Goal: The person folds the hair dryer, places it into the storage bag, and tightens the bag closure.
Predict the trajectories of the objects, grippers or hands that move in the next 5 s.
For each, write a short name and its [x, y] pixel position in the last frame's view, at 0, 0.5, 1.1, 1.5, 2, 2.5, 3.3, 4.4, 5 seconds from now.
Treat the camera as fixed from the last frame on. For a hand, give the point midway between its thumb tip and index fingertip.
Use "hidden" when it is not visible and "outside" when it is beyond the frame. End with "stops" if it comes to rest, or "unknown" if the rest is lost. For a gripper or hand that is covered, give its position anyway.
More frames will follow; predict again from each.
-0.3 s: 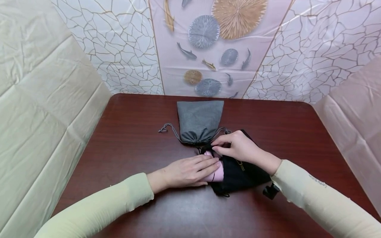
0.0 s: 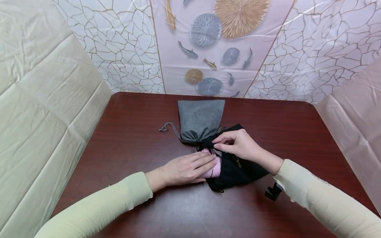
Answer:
black drawstring bag with yellow print: [235, 161] [231, 159] [231, 159] [232, 158] [233, 155] [234, 155] [235, 156] [237, 150] [239, 147]
left hand: [214, 170] [212, 170] [204, 168] [206, 166] [212, 161] [210, 149] [205, 145] [210, 157] [214, 160]
right hand: [218, 145] [220, 142] [220, 146] [219, 146] [222, 144] [219, 146] [220, 155] [235, 164] [263, 163]

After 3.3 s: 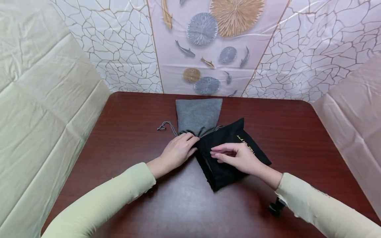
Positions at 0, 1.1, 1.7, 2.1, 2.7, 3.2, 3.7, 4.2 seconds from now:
black drawstring bag with yellow print: [232, 154] [234, 148] [236, 145] stops
left hand: [202, 144] [208, 155] [211, 159] [210, 160] [206, 158] [205, 158] [202, 156] [197, 151]
right hand: [217, 153] [232, 162] [260, 161] [257, 180] [256, 174] [257, 178] [260, 180] [270, 179]

